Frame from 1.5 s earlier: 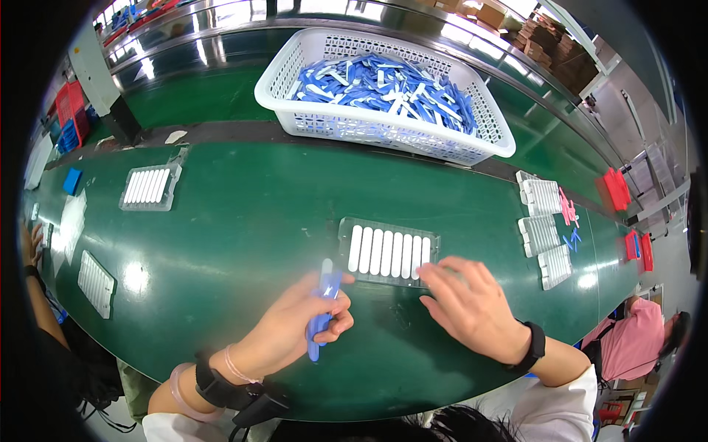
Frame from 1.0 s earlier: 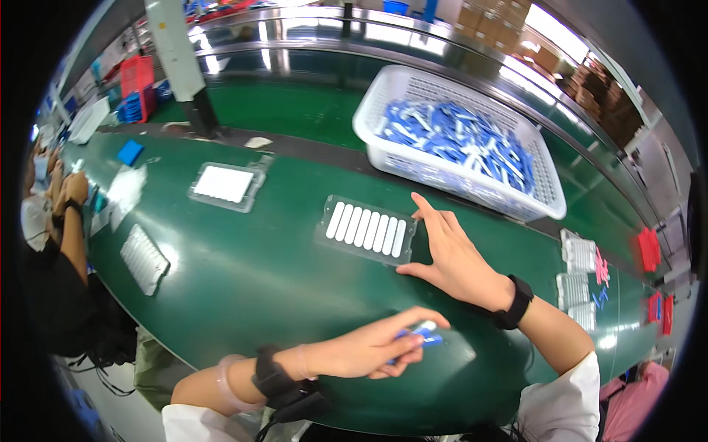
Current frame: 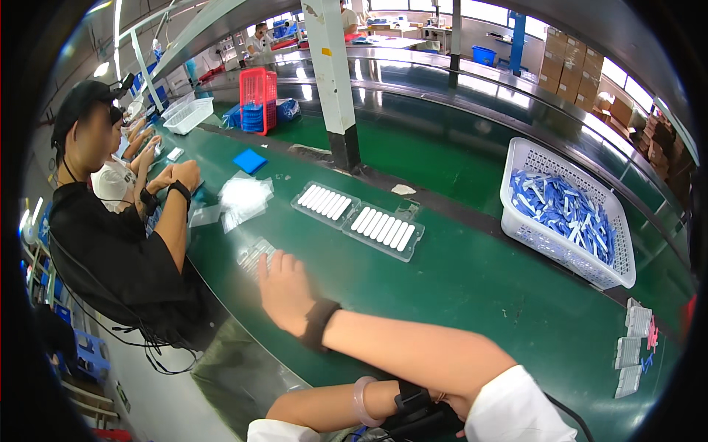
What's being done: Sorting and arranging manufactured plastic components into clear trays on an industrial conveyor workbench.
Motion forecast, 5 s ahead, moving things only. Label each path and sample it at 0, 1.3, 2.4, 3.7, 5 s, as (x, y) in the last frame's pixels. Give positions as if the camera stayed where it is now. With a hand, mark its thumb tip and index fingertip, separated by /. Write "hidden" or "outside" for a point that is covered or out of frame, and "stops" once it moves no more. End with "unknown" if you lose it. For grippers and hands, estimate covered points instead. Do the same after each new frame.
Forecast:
clear plastic slotted tray: (258, 260) (530, 326) stops
bunch of blue and white plastic sticks: hidden (482, 326) (487, 331) (489, 338) (493, 343)
left hand: (482, 422)/(474, 427) (495, 310)/(496, 312) (502, 319)/(505, 316) (510, 329)/(512, 332) (511, 337)/(514, 338)
right hand: (270, 280)/(265, 254) (526, 302)/(528, 297) (522, 320)/(527, 295) (534, 321)/(528, 315) (531, 338)/(535, 315)

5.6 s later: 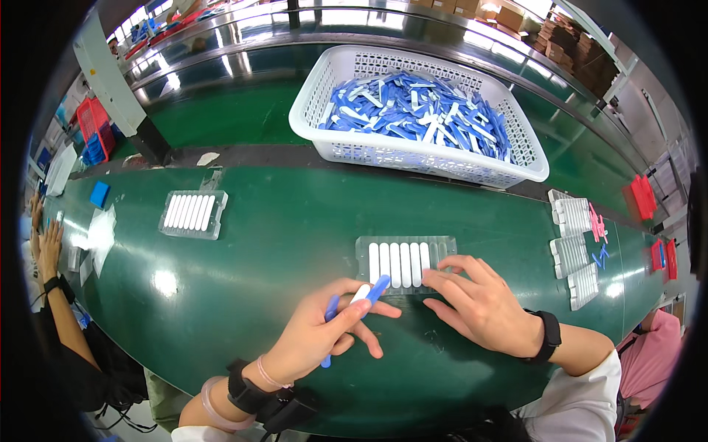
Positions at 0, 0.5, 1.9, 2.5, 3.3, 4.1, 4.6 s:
clear plastic slotted tray: (406, 265) (406, 265) (406, 265) (406, 264) (196, 214) (184, 215) (184, 215)
bunch of blue and white plastic sticks: (348, 309) (340, 322) (339, 325) (339, 324) (362, 324) (351, 282) (383, 260)
left hand: (365, 300)/(378, 291) (361, 294)/(382, 299) (375, 310)/(394, 317) (372, 307)/(391, 315) (393, 313)/(405, 328) (355, 225)/(386, 240) (393, 248)/(419, 235)
right hand: (434, 303)/(433, 282) (444, 238)/(443, 234) (430, 264)/(425, 259) (456, 296)/(454, 224) (225, 240)/(212, 179) (392, 341)/(373, 329) (409, 297)/(400, 281)

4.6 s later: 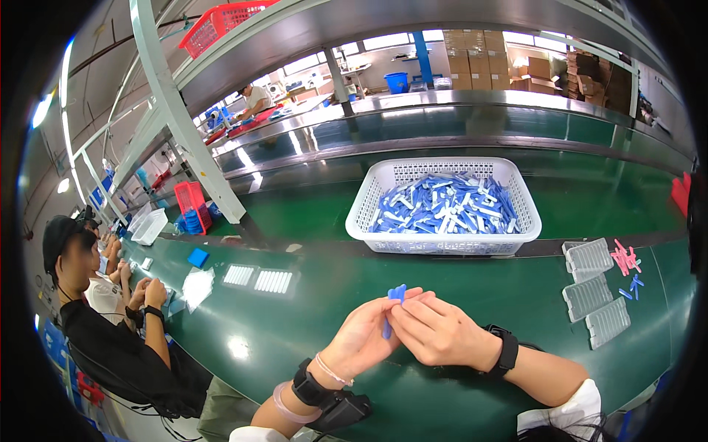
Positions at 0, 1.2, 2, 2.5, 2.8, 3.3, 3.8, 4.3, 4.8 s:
bunch of blue and white plastic sticks: (393, 304) (384, 323) (392, 317) (398, 325) (406, 315) (409, 322) (403, 323) (412, 325) (430, 349)
left hand: (398, 296)/(423, 291) (389, 323)/(400, 309) (393, 314)/(406, 309) (401, 318)/(415, 317) (410, 307)/(422, 308) (411, 312)/(423, 315) (407, 313)/(419, 314) (417, 316)/(428, 320) (438, 357)/(451, 350)

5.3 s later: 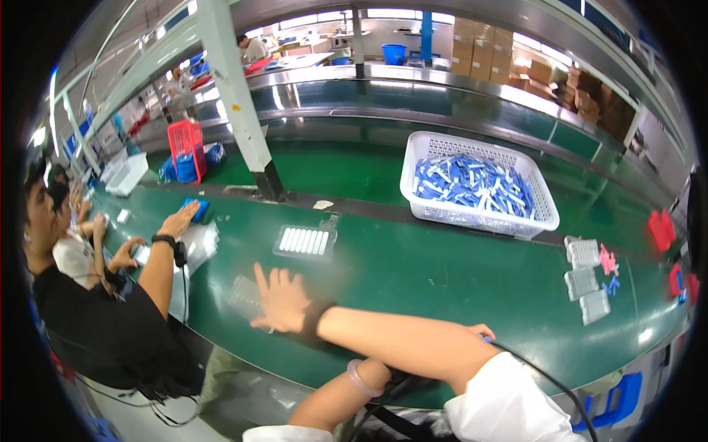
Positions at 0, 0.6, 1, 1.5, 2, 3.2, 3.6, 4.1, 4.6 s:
clear plastic slotted tray: (254, 301) (448, 289) (501, 296) stops
bunch of blue and white plastic sticks: (487, 338) (486, 343) (479, 312) (452, 295) (460, 291) (466, 302) (463, 299) (464, 301) (478, 311)
left hand: (496, 349)/(500, 353) (485, 347)/(487, 349) (481, 318)/(481, 317) (459, 300)/(459, 296) (460, 293)/(463, 290) (466, 297)/(469, 302) (467, 299)/(473, 297) (469, 300)/(474, 301) (473, 310)/(481, 318)
right hand: (263, 319)/(264, 263) (469, 307)/(451, 259) (503, 320)/(498, 297) (488, 299)/(489, 294) (476, 305)/(477, 290) (483, 294)/(475, 284) (489, 297)/(494, 288) (492, 287)/(489, 287) (489, 310)/(482, 299)

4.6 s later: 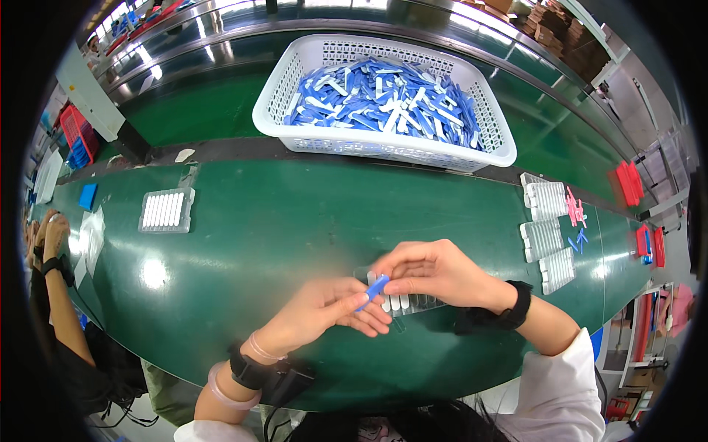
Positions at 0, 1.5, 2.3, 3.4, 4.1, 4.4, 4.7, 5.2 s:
bunch of blue and white plastic sticks: hidden hidden (314, 85) (344, 294) (340, 295) (345, 293) (338, 292) (346, 299)
left hand: (363, 293)/(382, 297) (303, 132)/(304, 116) (315, 66)/(324, 70) (355, 296)/(374, 294) (348, 307)/(363, 292) (353, 306)/(366, 295) (348, 298)/(358, 285) (357, 310)/(365, 291)
right hand: (388, 294)/(379, 270) (387, 270)/(362, 218) (396, 277)/(371, 226) (423, 265)/(415, 255) (403, 263)/(405, 238) (372, 298)/(373, 284) (418, 258)/(421, 247) (385, 306)/(385, 288)

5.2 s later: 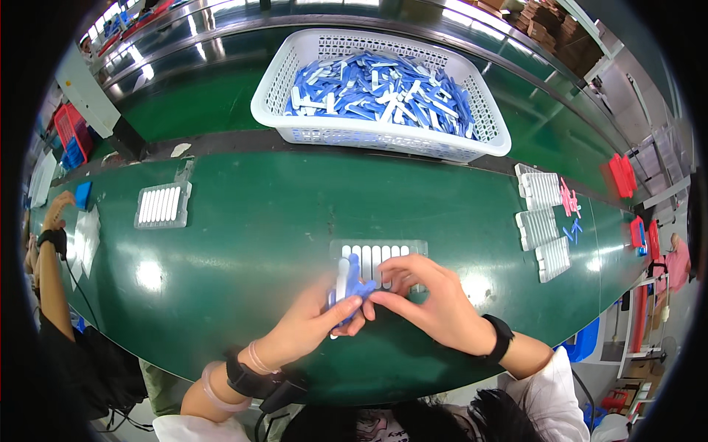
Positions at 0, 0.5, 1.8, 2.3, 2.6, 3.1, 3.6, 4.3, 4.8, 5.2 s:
clear plastic slotted tray: (552, 259) (552, 259) (552, 259) (531, 292) (450, 302) (355, 274) stops
bunch of blue and white plastic sticks: (346, 290) (346, 293) (339, 323) (324, 305) (344, 300) (323, 283) (294, 257) (323, 281) (291, 255) (299, 256)
blue and white plastic stick: hidden hidden hidden hidden hidden (365, 251) (338, 271) (333, 276) (327, 281) (327, 281)
blue and white plastic stick: hidden hidden hidden hidden hidden hidden hidden (352, 269) (347, 242) (345, 280)
left hand: (358, 300)/(365, 281) (357, 299)/(367, 272) (350, 334)/(362, 313) (325, 308)/(340, 275) (350, 304)/(360, 290) (337, 284)/(346, 270) (298, 252)/(306, 243) (334, 282)/(345, 278) (302, 251)/(307, 248) (302, 254)/(309, 243)
right hand: (385, 296)/(385, 278) (420, 315)/(421, 293) (498, 245)/(498, 228) (540, 311)/(543, 273) (455, 329)/(460, 279) (383, 243)/(380, 242) (370, 320)/(355, 299) (356, 268)/(354, 254) (372, 249)/(359, 237) (362, 315)/(340, 293)

